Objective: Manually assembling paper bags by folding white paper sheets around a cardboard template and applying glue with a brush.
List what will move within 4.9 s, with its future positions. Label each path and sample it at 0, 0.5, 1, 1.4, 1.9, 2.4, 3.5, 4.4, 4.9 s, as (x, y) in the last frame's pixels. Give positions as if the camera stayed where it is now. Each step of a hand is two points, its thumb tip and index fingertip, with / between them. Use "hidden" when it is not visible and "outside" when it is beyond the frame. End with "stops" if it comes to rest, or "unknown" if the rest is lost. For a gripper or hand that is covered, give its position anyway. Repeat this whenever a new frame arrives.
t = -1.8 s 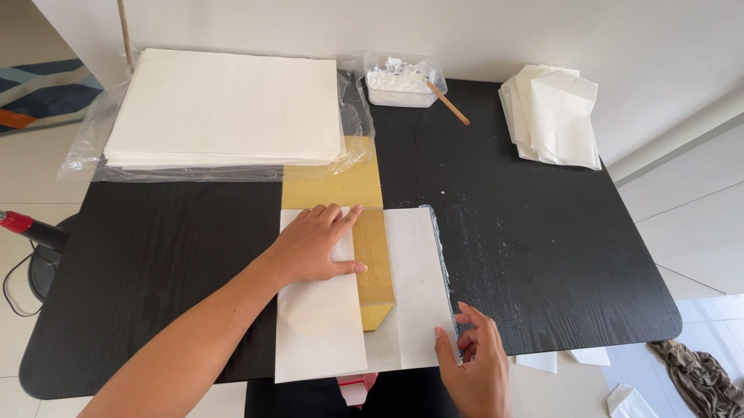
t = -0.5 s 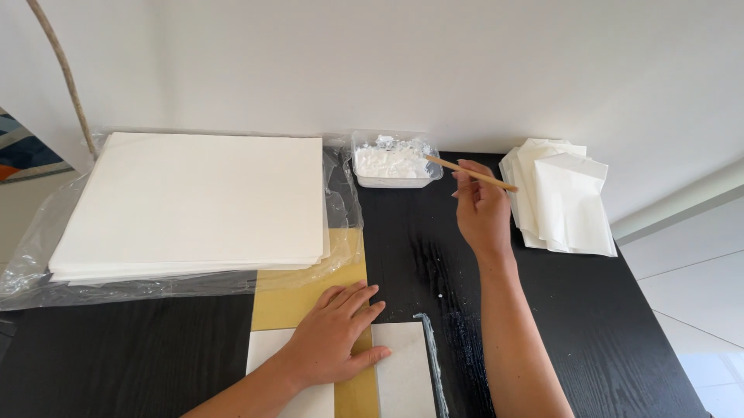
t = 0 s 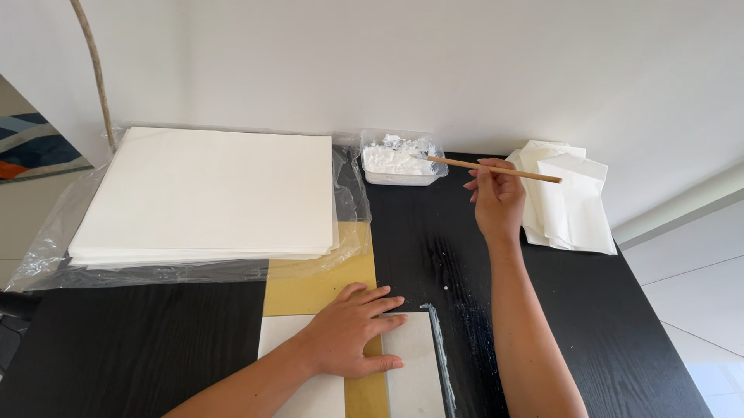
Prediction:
wooden glue brush: (488, 168) (477, 171) (485, 168) (487, 166) (484, 170) (479, 168) (481, 173) (552, 154) (614, 234)
right hand: (485, 167)/(480, 163) (477, 170)/(474, 169) (483, 163)/(477, 168) (484, 161)/(486, 156) (478, 163)/(483, 166) (475, 166)/(478, 163) (476, 168)/(481, 168) (585, 148)/(568, 159) (598, 218)/(593, 216)

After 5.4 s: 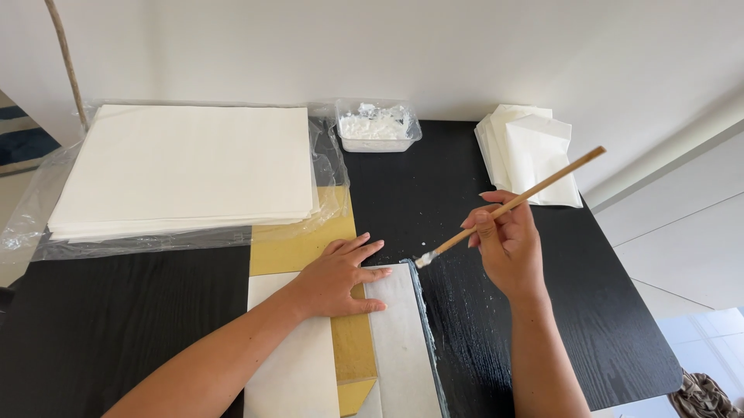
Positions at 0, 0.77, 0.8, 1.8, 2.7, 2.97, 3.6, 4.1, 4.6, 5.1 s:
wooden glue brush: (511, 204) (490, 221) (492, 220) (476, 214) (494, 216) (488, 209) (541, 217) (496, 299) (511, 306) (493, 284)
right hand: (482, 211)/(484, 203) (473, 227)/(456, 230) (473, 228)/(456, 231) (449, 228)/(446, 232) (456, 222)/(454, 226) (459, 221)/(456, 227) (470, 234)/(479, 237) (445, 286)/(445, 287) (458, 302)/(454, 310) (448, 272)/(444, 277)

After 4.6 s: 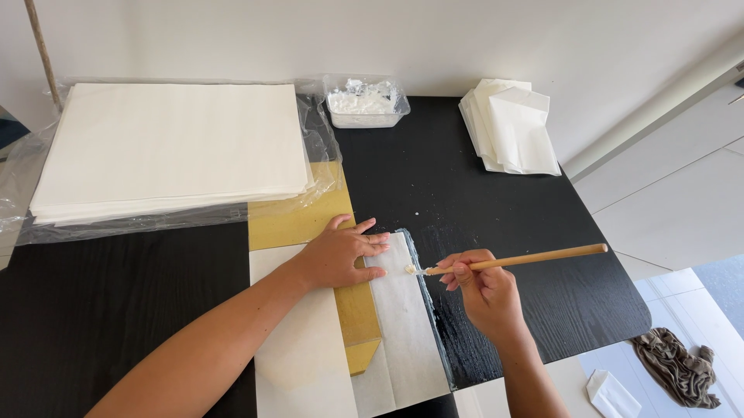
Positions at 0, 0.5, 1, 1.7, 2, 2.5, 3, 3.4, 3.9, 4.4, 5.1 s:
wooden glue brush: (507, 261) (490, 242) (494, 263) (529, 310) (567, 353) (529, 331) (549, 338) (547, 338) (567, 373) (564, 373) (605, 389)
right hand: (457, 261)/(454, 270) (447, 234)/(443, 240) (448, 259)/(443, 265) (472, 312)/(465, 313) (507, 329)/(491, 318) (483, 313)/(465, 317) (500, 341)/(490, 358) (493, 317)/(477, 327) (508, 361)/(499, 378) (506, 352)/(491, 363) (544, 373)/(522, 370)

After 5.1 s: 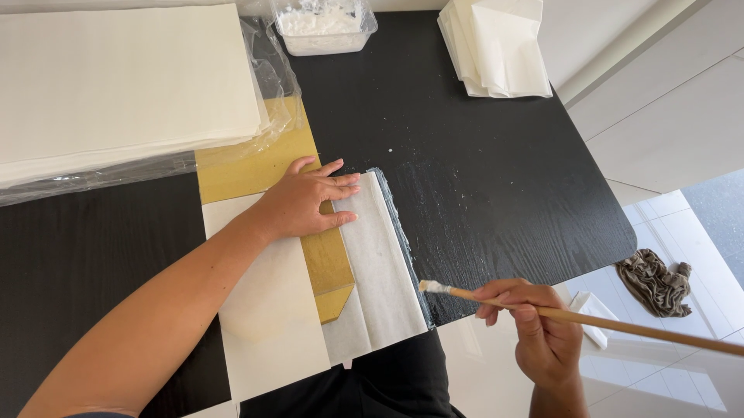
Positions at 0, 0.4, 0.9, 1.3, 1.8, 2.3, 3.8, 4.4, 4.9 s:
wooden glue brush: (581, 319) (556, 335) (584, 339) (553, 329) (582, 333) (559, 315) (464, 179) (439, 125) (457, 153)
right hand: (518, 308)/(496, 306) (482, 320)/(468, 320) (516, 334)/(495, 330) (483, 318)/(467, 314) (518, 332)/(496, 323) (495, 322)/(478, 328) (423, 194)/(419, 210) (402, 146)/(398, 163) (410, 155)/(404, 166)

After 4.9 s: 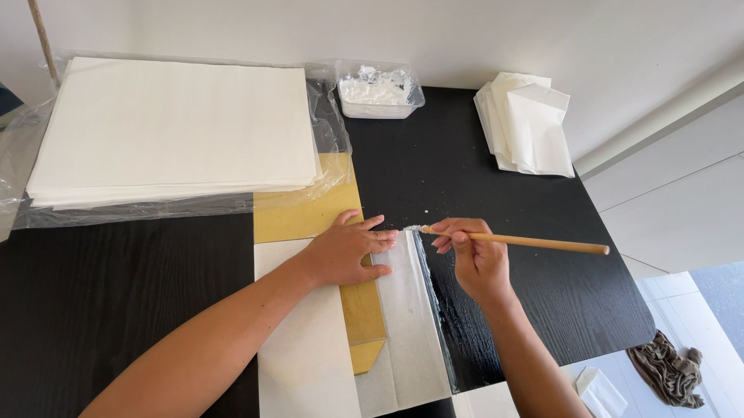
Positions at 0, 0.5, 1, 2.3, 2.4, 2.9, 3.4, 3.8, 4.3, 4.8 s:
wooden glue brush: (509, 239) (530, 293) (558, 359) (451, 106) (442, 107) stops
left hand: (391, 272)/(392, 247) (391, 272)/(392, 245) (390, 269)/(394, 243) (393, 256)/(392, 240) (393, 255)/(392, 239) (390, 251)/(391, 238) (385, 237)/(384, 218) (384, 241)/(386, 220) (378, 240)/(389, 209) (375, 235)/(386, 213)
right hand: (455, 227)/(447, 235) (481, 287)/(466, 294) (502, 358)/(486, 373) (441, 99)/(445, 103) (432, 98)/(437, 103) (424, 107)/(438, 121) (398, 240)/(392, 228) (385, 239)/(395, 230) (405, 215)/(401, 226) (473, 291)/(420, 282)

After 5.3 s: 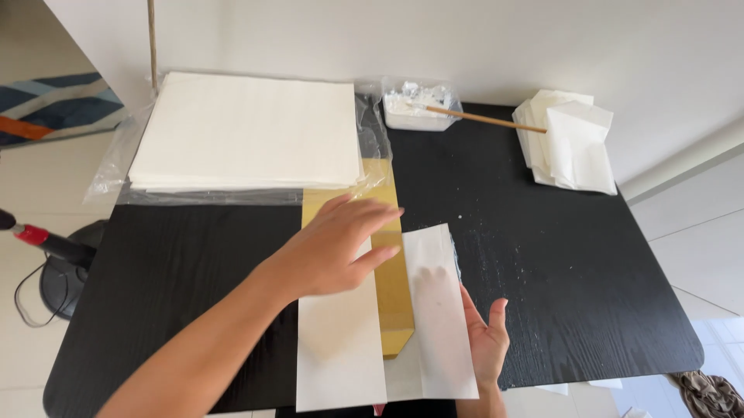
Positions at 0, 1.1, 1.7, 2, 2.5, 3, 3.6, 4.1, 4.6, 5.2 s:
folded white paper sheet: (381, 316) (384, 315) (382, 315) (383, 315) (383, 314) (359, 316) stops
left hand: (389, 251)/(395, 220) (347, 340)/(357, 262) (349, 338)/(360, 261) (354, 320)/(362, 259) (357, 339)/(362, 257) (357, 340)/(360, 255) (360, 338)/(356, 248) (356, 340)/(352, 244) (352, 346)/(351, 244) outside/(345, 327)
right hand: (502, 302)/(450, 285) (487, 300)/(454, 285) (489, 296)/(450, 281) (489, 296)/(451, 282) (488, 295)/(447, 280) (465, 288)/(411, 268) (406, 226)/(373, 244) (380, 227)/(371, 212) (377, 400)/(366, 347) (382, 408)/(390, 340)

